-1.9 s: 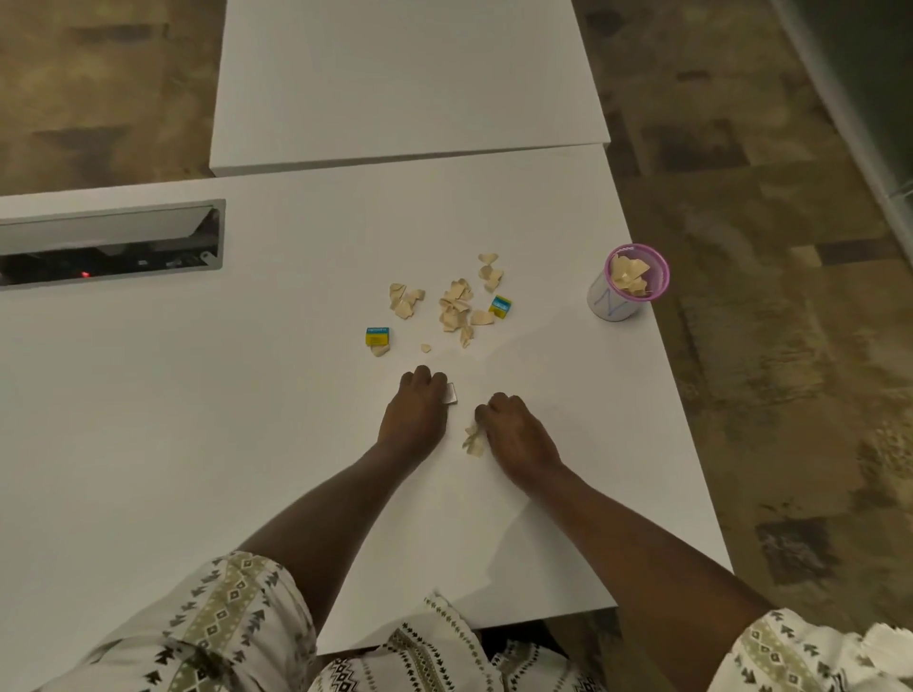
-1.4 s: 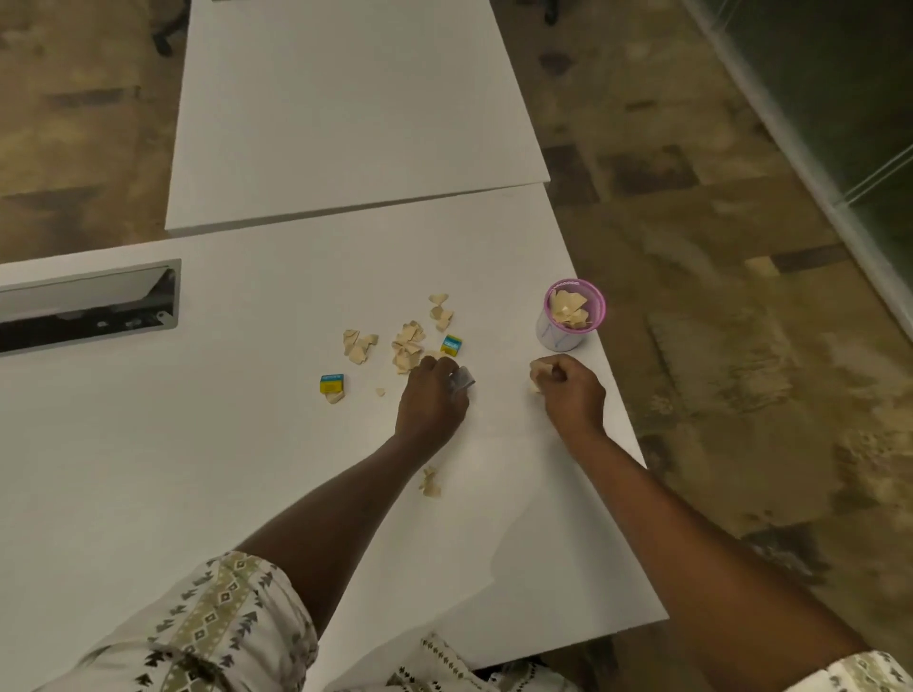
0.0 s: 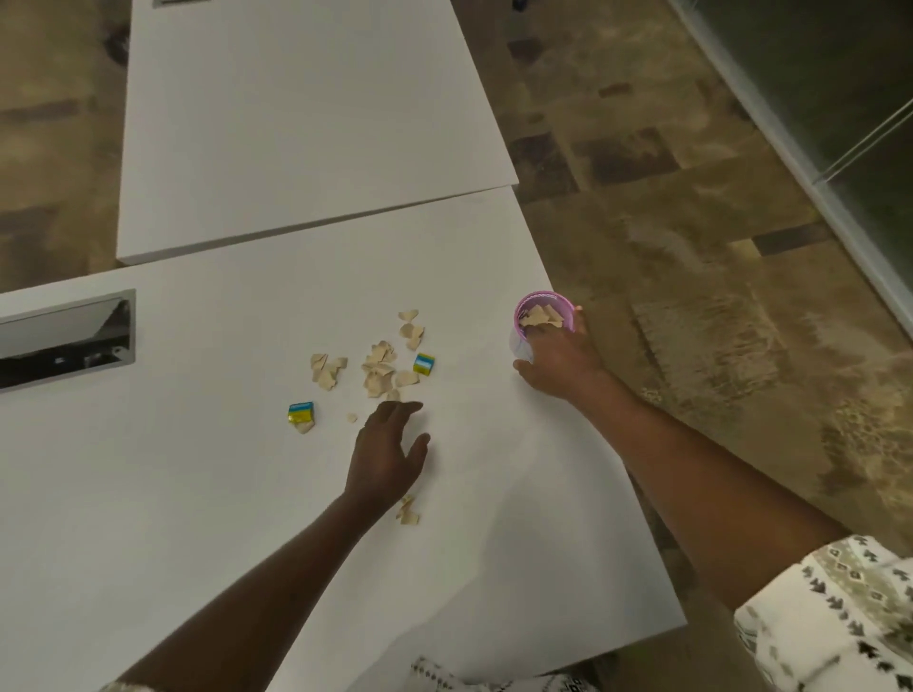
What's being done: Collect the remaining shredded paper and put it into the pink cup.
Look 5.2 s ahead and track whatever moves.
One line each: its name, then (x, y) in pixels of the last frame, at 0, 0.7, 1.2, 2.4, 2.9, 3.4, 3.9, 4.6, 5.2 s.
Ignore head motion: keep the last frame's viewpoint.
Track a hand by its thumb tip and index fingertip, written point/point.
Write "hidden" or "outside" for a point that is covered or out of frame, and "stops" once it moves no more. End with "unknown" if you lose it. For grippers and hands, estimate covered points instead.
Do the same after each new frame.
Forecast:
large bunch of beige paper scraps: (382, 381) (382, 381) (382, 381) (406, 431) (467, 396) (549, 321) stops
medium bunch of beige paper scraps: (327, 371) (327, 371) (327, 371) (375, 429) (413, 399) (517, 310) hidden hidden hidden
left hand: (426, 439)/(420, 407) (373, 595)/(324, 542) (388, 484)/(364, 435) (353, 429)/(364, 424) (401, 400)/(413, 392) (515, 321)/(522, 310) (522, 308)/(534, 307) (374, 479)/(357, 454) (305, 464)/(290, 431)
right hand: (515, 360)/(526, 330) (415, 575)/(416, 560) (391, 453)/(388, 436) (416, 439)/(403, 436) (461, 393)/(452, 388) (547, 317)/(552, 314) (556, 305)/(550, 301) (472, 423)/(477, 407) (389, 451)/(377, 413)

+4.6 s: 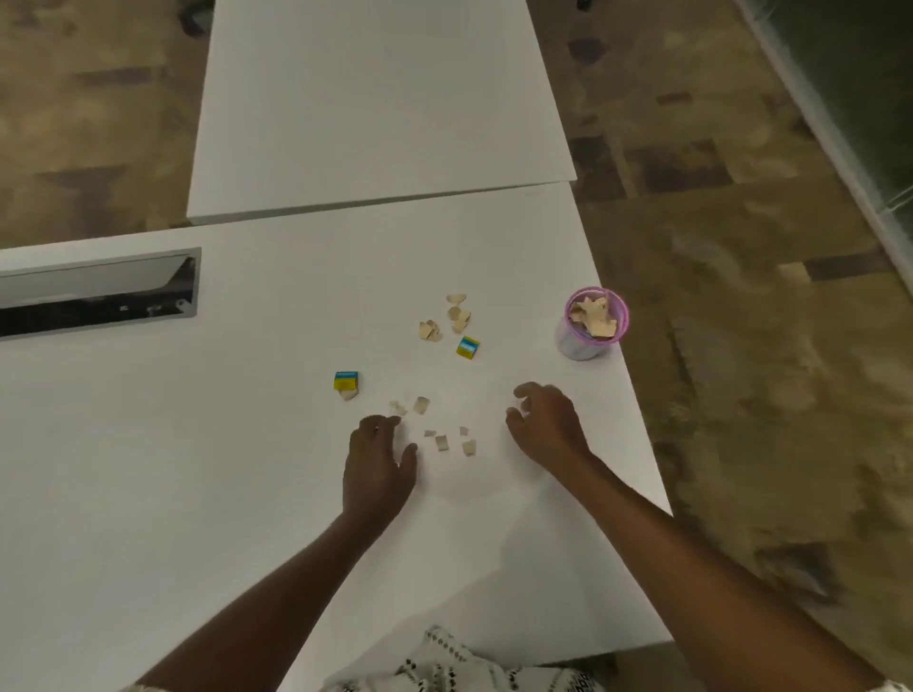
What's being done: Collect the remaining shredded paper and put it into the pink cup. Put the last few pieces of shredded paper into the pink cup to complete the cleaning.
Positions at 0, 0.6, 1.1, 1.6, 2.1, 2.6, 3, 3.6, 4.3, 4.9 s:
left hand: (412, 451)/(397, 425) (347, 429)/(335, 396) (355, 440)/(345, 412) (388, 454)/(393, 415) (392, 434)/(401, 428) (432, 408)/(442, 396) (573, 303)/(584, 301) (471, 388)/(476, 377) (370, 489)/(365, 459) (375, 484)/(369, 454)
right hand: (513, 408)/(518, 394) (429, 426)/(421, 388) (411, 484)/(388, 454) (457, 500)/(428, 479) (481, 460)/(473, 468) (599, 313)/(596, 311) (637, 311)/(617, 305) (524, 462)/(525, 439) (435, 523)/(419, 510) (489, 423)/(480, 418)

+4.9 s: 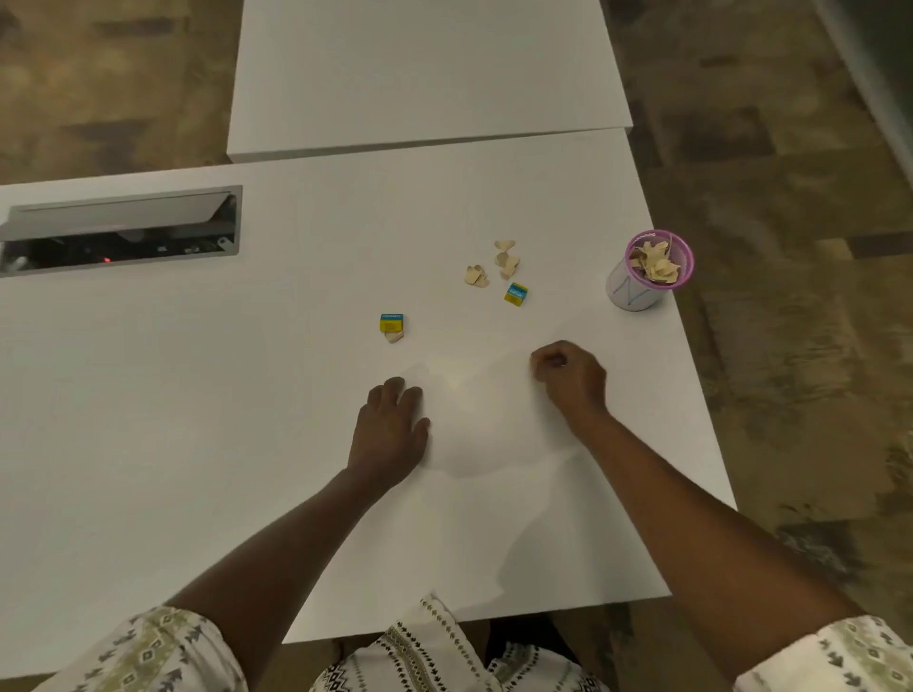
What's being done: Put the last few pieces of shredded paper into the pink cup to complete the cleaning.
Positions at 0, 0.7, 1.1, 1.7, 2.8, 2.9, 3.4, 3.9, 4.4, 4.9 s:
small clump of beige paper scraps: (475, 275) (475, 275) (475, 275) (475, 275) hidden hidden hidden (495, 344) (653, 233) hidden
loose cluster of beige paper scraps: (506, 260) (506, 260) (506, 260) (506, 260) (505, 263) (501, 264) (537, 287) (579, 313) (674, 254) (653, 251)
left hand: (423, 425)/(415, 396) (403, 338)/(410, 330) (417, 329)/(429, 321) (640, 249)/(654, 234) (475, 286)/(487, 268) (475, 291)/(488, 276) (470, 316)/(475, 311) (494, 346)/(501, 340) (651, 239)/(660, 231) (631, 246)/(637, 224)
right hand: (541, 368)/(532, 362) (674, 250)/(665, 251) (636, 279)/(633, 265) (543, 392)/(569, 340) (514, 276)/(506, 233) (511, 270)/(494, 235) (523, 286)/(515, 280) (580, 307)/(578, 298) (682, 240)/(680, 243) (701, 227)/(694, 221)

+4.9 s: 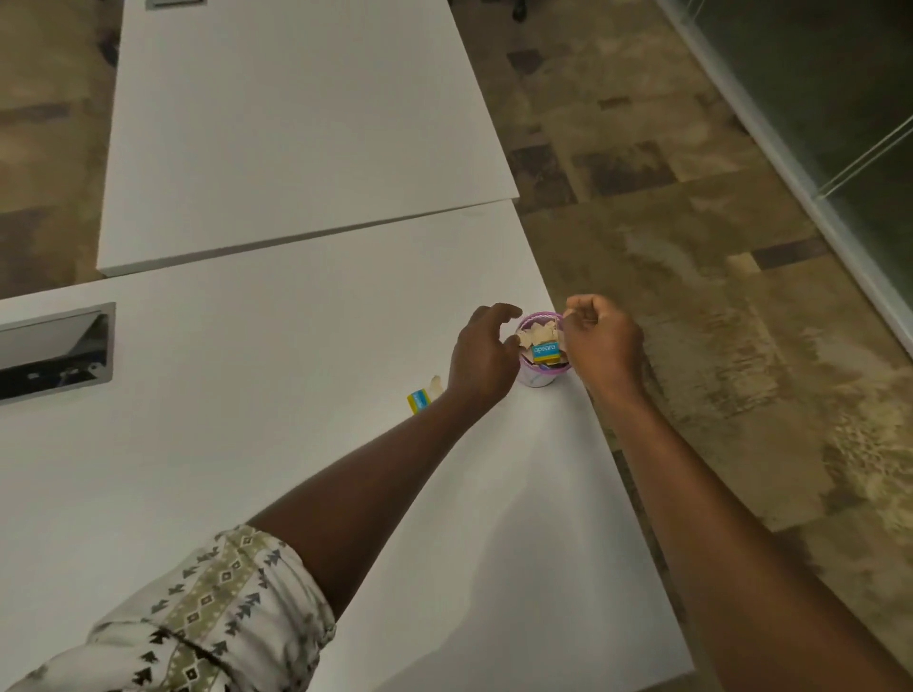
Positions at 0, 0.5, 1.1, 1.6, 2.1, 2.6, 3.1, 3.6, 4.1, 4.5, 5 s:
smaller blue and yellow paper wrapper: (418, 399) (418, 399) (427, 401) (485, 407) (489, 412) (494, 416) (573, 336) (564, 339) stops
left hand: (513, 338)/(517, 315) (372, 468)/(338, 427) (382, 469)/(364, 428) (392, 462)/(402, 457) (390, 450)/(398, 441) (391, 458)/(397, 457) (448, 399)/(449, 407) (526, 331)/(534, 336) (468, 426)/(467, 416) (408, 505)/(404, 493) (388, 504)/(359, 451)
right hand: (576, 314)/(571, 306) (425, 406)/(434, 379) (438, 406)/(423, 402) (473, 408)/(472, 400) (454, 424)/(443, 420) (481, 415)/(480, 408) (556, 332)/(563, 328) (565, 347)/(563, 322) (509, 385)/(527, 340) (515, 375)/(527, 341) (450, 405)/(451, 381)

